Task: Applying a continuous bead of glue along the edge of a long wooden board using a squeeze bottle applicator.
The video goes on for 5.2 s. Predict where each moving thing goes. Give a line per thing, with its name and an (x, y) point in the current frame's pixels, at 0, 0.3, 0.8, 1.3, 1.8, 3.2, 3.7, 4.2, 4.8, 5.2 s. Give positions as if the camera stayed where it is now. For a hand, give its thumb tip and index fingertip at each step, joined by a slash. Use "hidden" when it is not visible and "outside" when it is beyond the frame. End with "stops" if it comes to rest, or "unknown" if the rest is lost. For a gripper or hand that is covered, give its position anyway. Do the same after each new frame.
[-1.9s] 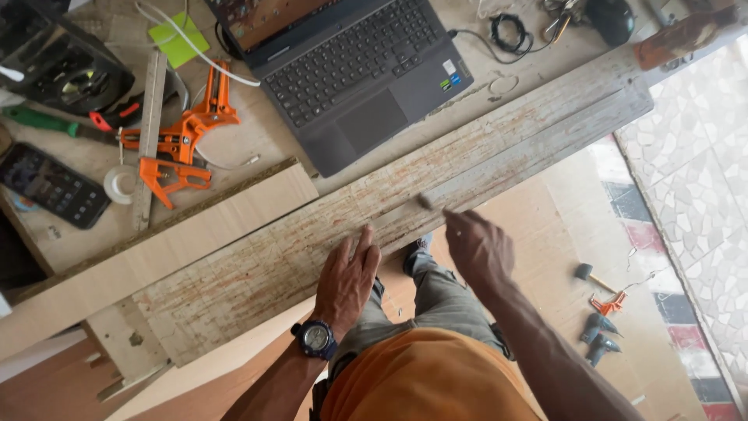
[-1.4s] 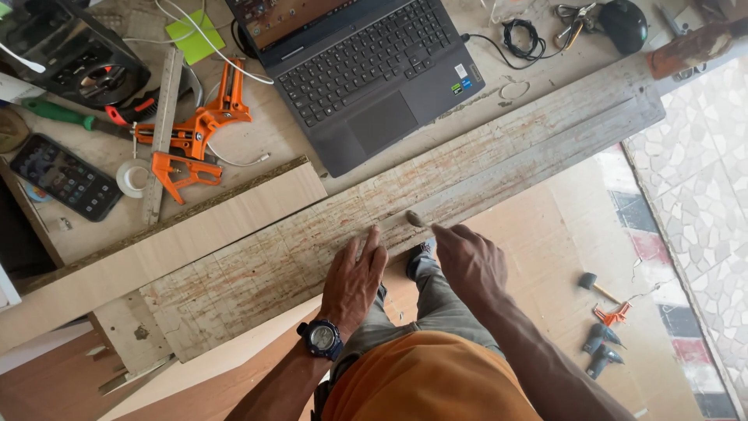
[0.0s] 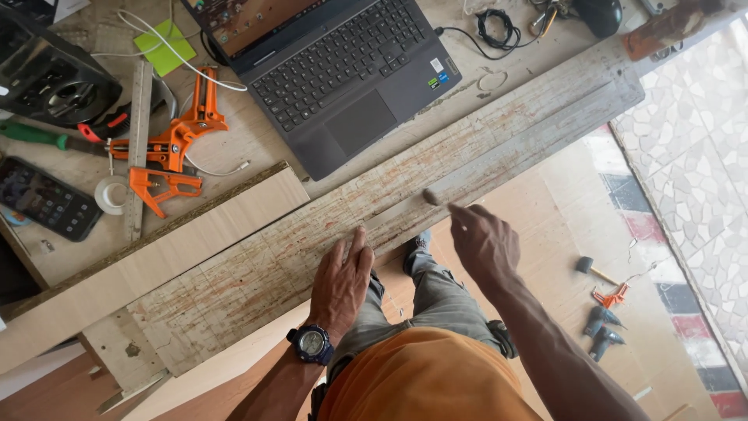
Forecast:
small glue brush with dark rounded head: (435, 200) (428, 205) (436, 198) (451, 198) (457, 187) (477, 182) (481, 174) (489, 174) (472, 178) (473, 184)
right hand: (457, 225)/(449, 214) (455, 226)/(446, 216) (460, 223)/(449, 211) (469, 221)/(459, 212) (479, 204)/(471, 201) (497, 202)/(488, 194) (502, 193)/(492, 189) (509, 193)/(499, 188) (499, 193)/(489, 187) (497, 198)/(487, 193)

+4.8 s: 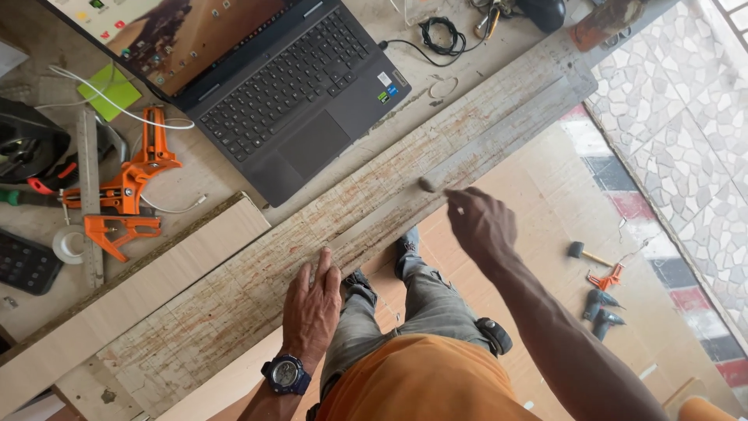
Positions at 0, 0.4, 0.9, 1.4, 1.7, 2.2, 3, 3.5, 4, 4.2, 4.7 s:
small glue brush with dark rounded head: (430, 187) (432, 193) (442, 183) (451, 178) (462, 172) (457, 173) (448, 174) (450, 177) (440, 176) (460, 170) (446, 171)
right hand: (457, 200)/(447, 194) (456, 205)/(447, 200) (463, 196)/(453, 192) (472, 193)/(464, 187) (480, 188)/(471, 182) (477, 186)/(468, 182) (472, 184)/(464, 179) (475, 185)/(466, 181) (471, 187)/(458, 181) (480, 186)/(472, 182) (469, 183)/(460, 180)

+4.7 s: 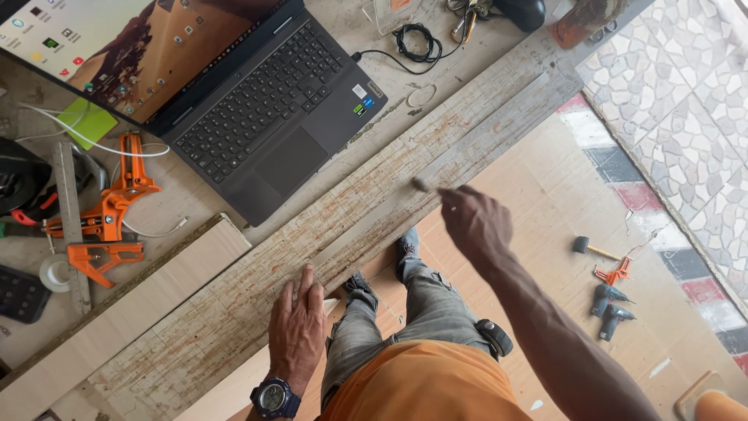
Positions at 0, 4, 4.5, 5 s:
small glue brush with dark rounded head: (423, 186) (560, 80) stops
right hand: (447, 198)/(438, 194) (591, 95)/(570, 92) (580, 94)/(567, 92) (586, 81)/(574, 83)

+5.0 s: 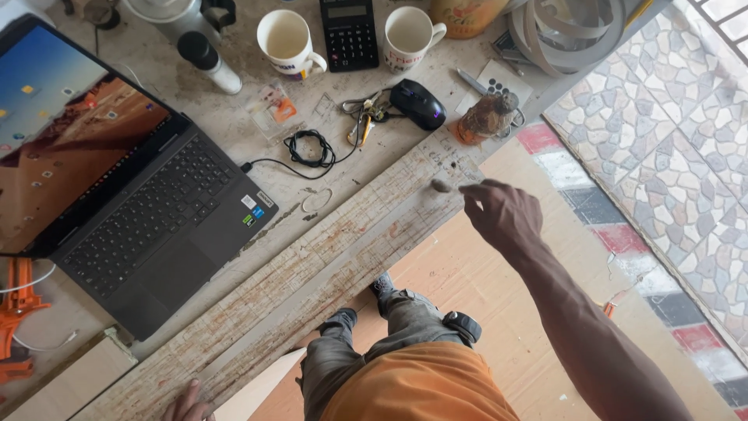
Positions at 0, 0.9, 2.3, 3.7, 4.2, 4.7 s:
small glue brush with dark rounded head: (444, 187) (410, 212) (411, 211) (400, 225) (399, 226) (391, 225)
right hand: (469, 194)/(461, 192) (437, 219)/(426, 217) (436, 220)/(428, 217) (427, 230)/(420, 229) (426, 233)/(417, 231) (420, 221)/(411, 228)

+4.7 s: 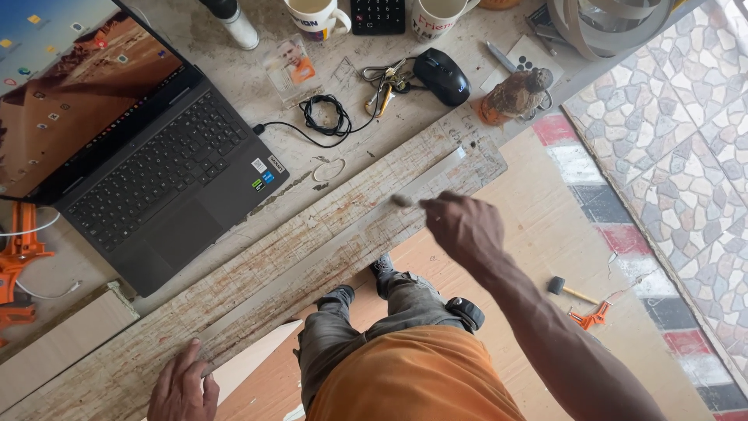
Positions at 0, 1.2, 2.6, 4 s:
right hand: (435, 201)/(424, 207) (432, 209)/(425, 206) (420, 219)/(414, 218) (426, 222)/(420, 218)

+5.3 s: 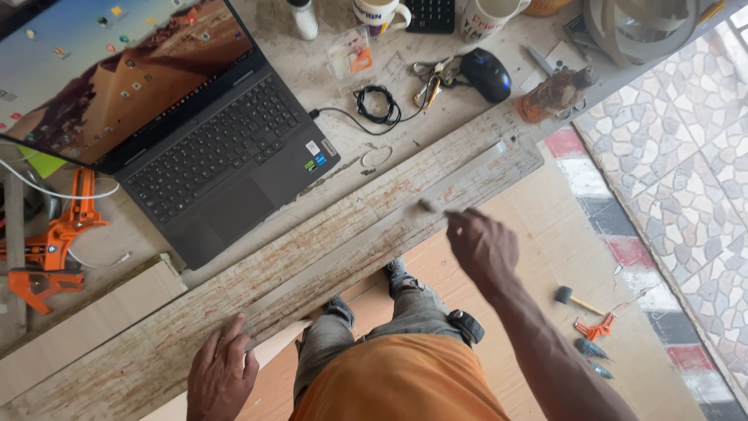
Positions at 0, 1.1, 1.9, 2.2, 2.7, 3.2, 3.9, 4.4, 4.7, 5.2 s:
small glue brush with dark rounded head: (430, 208) (439, 216) (401, 235) stops
amber glue squeeze bottle with black cap: (555, 95) (555, 95) (553, 97) (565, 78) (433, 199) (394, 222) (404, 216) (427, 202) (442, 194) (460, 188)
right hand: (459, 219)/(445, 217) (452, 239)/(452, 222) (531, 127)/(597, 101) (535, 101)/(574, 60) (434, 228)/(410, 190) (386, 254)/(369, 217) (396, 249)/(382, 215) (421, 237)/(408, 202) (435, 230)/(422, 195) (452, 222)/(441, 186)

